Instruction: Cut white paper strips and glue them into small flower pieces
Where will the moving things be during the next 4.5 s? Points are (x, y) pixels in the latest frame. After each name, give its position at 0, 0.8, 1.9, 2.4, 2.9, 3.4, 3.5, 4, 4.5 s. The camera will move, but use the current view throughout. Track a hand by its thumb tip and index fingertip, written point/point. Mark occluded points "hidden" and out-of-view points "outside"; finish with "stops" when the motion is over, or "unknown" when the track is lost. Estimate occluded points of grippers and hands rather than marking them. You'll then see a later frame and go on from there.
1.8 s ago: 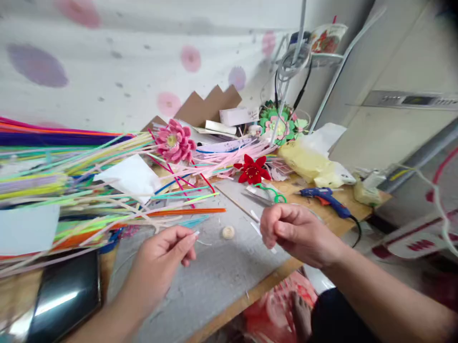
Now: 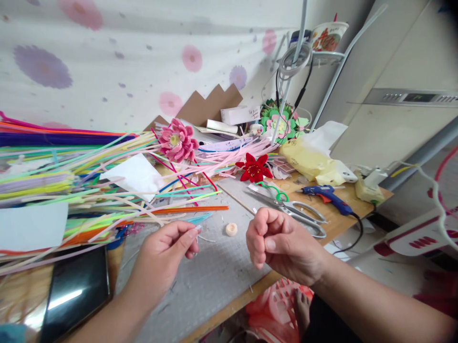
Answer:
small white paper strip: (198, 228) (198, 227) (198, 228) (198, 227) (196, 225) (209, 249) stops
left hand: (197, 230)/(198, 238) (196, 230)/(198, 240) (197, 229)/(198, 240) (197, 228)/(197, 239) (195, 226)/(195, 238) (207, 250)/(206, 251) (206, 250)/(205, 250) (206, 254)/(204, 257) (207, 250)/(204, 251)
right hand: (263, 244)/(264, 236) (277, 260)/(277, 245) (288, 266)/(282, 248) (282, 260)/(279, 250) (239, 260)/(235, 263) (208, 257)/(220, 251) (206, 256)/(217, 250) (201, 257)/(217, 250) (203, 260)/(215, 254)

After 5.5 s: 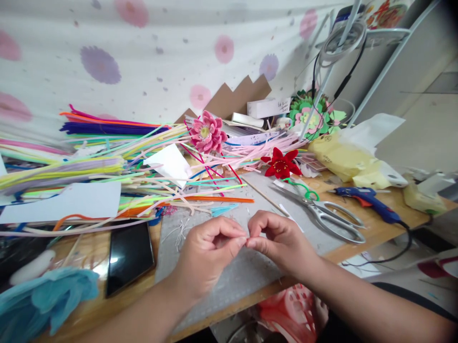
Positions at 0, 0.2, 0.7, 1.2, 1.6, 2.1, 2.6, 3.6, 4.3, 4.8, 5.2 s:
blue hot glue gun: (366, 196) (366, 196) (366, 196) (366, 196) (366, 196) (366, 196) (375, 188) (297, 233) (299, 233) (300, 232) (396, 186)
small white paper strip: (247, 239) (246, 240) (245, 228) (285, 226) (255, 244) (235, 220) (237, 216) (232, 219) (233, 222) (233, 220) (231, 210)
left hand: (246, 238)/(246, 240) (246, 242)/(245, 244) (246, 229)/(249, 238) (252, 237)/(253, 236) (257, 246)/(253, 252) (239, 218)/(235, 232) (240, 218)/(237, 228) (232, 221)/(232, 230) (233, 223)/(234, 230) (234, 220)/(233, 230) (234, 213)/(229, 212)
right hand: (245, 241)/(255, 243) (248, 239)/(259, 241) (257, 234)/(254, 223) (287, 227)/(290, 231) (256, 242)/(259, 247) (357, 204)/(356, 207) (377, 196)/(379, 201) (281, 242)/(293, 250) (284, 241)/(292, 249) (287, 242)/(290, 241) (374, 187)/(382, 198)

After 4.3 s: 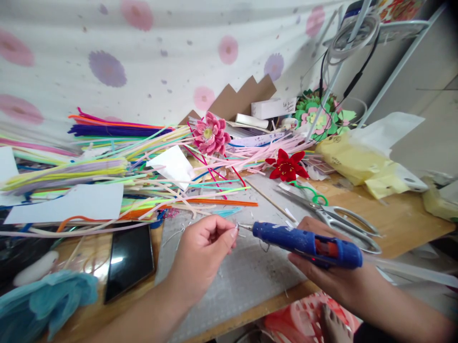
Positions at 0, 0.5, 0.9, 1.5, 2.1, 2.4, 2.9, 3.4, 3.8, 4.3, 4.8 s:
blue hot glue gun: (308, 243) (309, 241) (419, 192) (396, 201) (389, 206) stops
small white paper strip: (236, 228) (236, 226) (234, 215) (226, 212) (219, 206) (224, 214) (235, 216) (233, 217) (228, 222) (232, 226) (234, 223)
thin white stamen threads: hidden hidden (227, 238) (227, 238) (227, 238) (232, 234) (242, 226) (237, 222) (260, 218) (254, 230) (248, 234)
left hand: (235, 230)/(237, 237) (237, 226)/(236, 237) (237, 219)/(232, 217) (231, 213)/(227, 224) (223, 208)/(220, 216) (228, 215)/(225, 222) (239, 221)/(233, 227) (236, 220)/(234, 227) (230, 223)/(228, 232) (233, 228)/(234, 234) (235, 224)/(232, 232)
right hand: (291, 250)/(300, 260) (294, 252)/(297, 251) (391, 193)/(400, 205) (383, 201)/(405, 215) (240, 241)/(240, 233) (242, 229)/(242, 232) (245, 223)/(249, 233) (238, 224)/(245, 231) (265, 218)/(272, 221) (255, 235)/(260, 228) (253, 236)/(254, 231)

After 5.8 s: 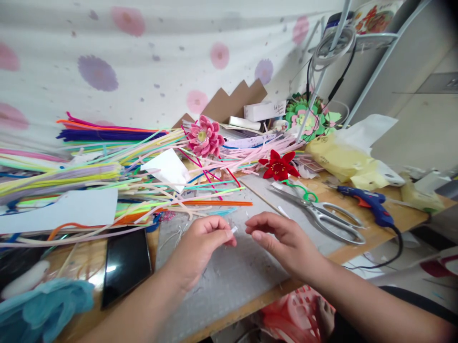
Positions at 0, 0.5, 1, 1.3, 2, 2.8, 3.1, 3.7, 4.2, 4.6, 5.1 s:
small white paper strip: (234, 230) (239, 241) (241, 247) (243, 250) (243, 250) (243, 248) (243, 246) (241, 250) (243, 253) (244, 250) (243, 244)
left hand: (233, 232)/(232, 241) (238, 241)/(237, 249) (237, 250)/(238, 257) (237, 253)/(239, 261) (238, 253)/(238, 262) (240, 252)/(240, 260) (240, 249)/(241, 258) (239, 252)/(238, 261) (240, 253)/(239, 262) (240, 252)/(241, 260) (242, 246)/(240, 253)
right hand: (251, 235)/(246, 229) (243, 239)/(243, 240) (243, 246)/(243, 237) (245, 235)/(245, 232) (246, 240)/(246, 234) (245, 245)/(248, 231) (243, 249)/(247, 230) (246, 254)/(247, 233) (243, 239)/(246, 233) (247, 243)/(250, 230) (253, 232)/(252, 240)

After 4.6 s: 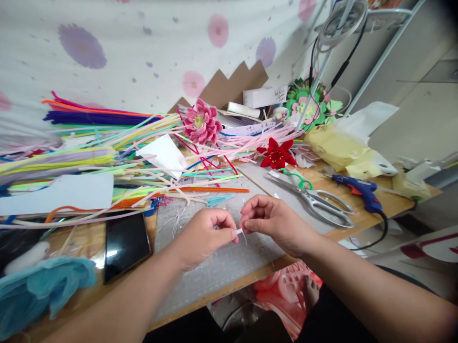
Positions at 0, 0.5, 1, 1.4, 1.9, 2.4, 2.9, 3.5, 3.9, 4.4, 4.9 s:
small white paper strip: (239, 232) (238, 227) (236, 230) (238, 228) (238, 227) (236, 227) (232, 228) (238, 227) (236, 231) (233, 225) (238, 220)
thin white stamen threads: (244, 238) (244, 235) hidden hidden hidden hidden hidden hidden hidden (238, 221) hidden
left hand: (235, 234)/(236, 241) (238, 229)/(235, 235) (232, 229)/(233, 236) (234, 227)/(234, 236) (234, 227)/(237, 235) (235, 225)/(234, 235) (233, 221)/(233, 231) (238, 223)/(235, 235) (236, 224)/(239, 232) (235, 219)/(235, 228) (236, 218)/(238, 226)
right hand: (242, 225)/(246, 214) (248, 215)/(247, 223) (236, 236)/(239, 232) (234, 233)/(239, 231) (241, 227)/(240, 230) (244, 226)/(239, 231) (245, 226)/(233, 227) (245, 220)/(241, 227) (243, 228)/(237, 229) (248, 221)/(236, 220) (243, 218)/(241, 224)

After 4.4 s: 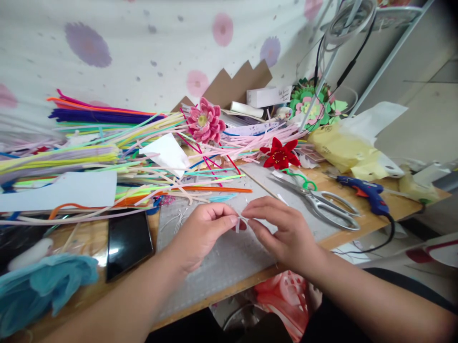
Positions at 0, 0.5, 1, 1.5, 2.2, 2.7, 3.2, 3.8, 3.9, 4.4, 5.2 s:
blue hot glue gun: (368, 189) (368, 189) (368, 189) (368, 189) (368, 189) (368, 189) (368, 189) (368, 189) (368, 189) (371, 187) (303, 220)
small white paper strip: (238, 224) (242, 219) (240, 220) (240, 220) (238, 218) (241, 221) (241, 221) (238, 218) (237, 215) (232, 208) (224, 205)
thin white stamen threads: (243, 220) hidden hidden hidden (239, 227) hidden hidden (241, 227) (241, 224) (236, 218) (228, 215)
left hand: (239, 218)/(239, 228) (240, 217)/(242, 226) (234, 220)/(240, 225) (234, 219)/(238, 222) (235, 217)/(234, 229) (232, 223)/(238, 233) (236, 220)/(240, 230) (236, 217)/(233, 231) (237, 214)/(233, 228) (233, 207)/(226, 222) (221, 204)/(222, 217)
right hand: (253, 221)/(241, 219) (248, 217)/(245, 224) (247, 219)/(242, 226) (246, 217)/(244, 223) (256, 204)/(255, 210) (247, 223)/(246, 219) (247, 220)/(249, 219) (255, 209)/(254, 203) (276, 199)/(268, 195) (371, 189)/(375, 193) (282, 238)/(283, 231)

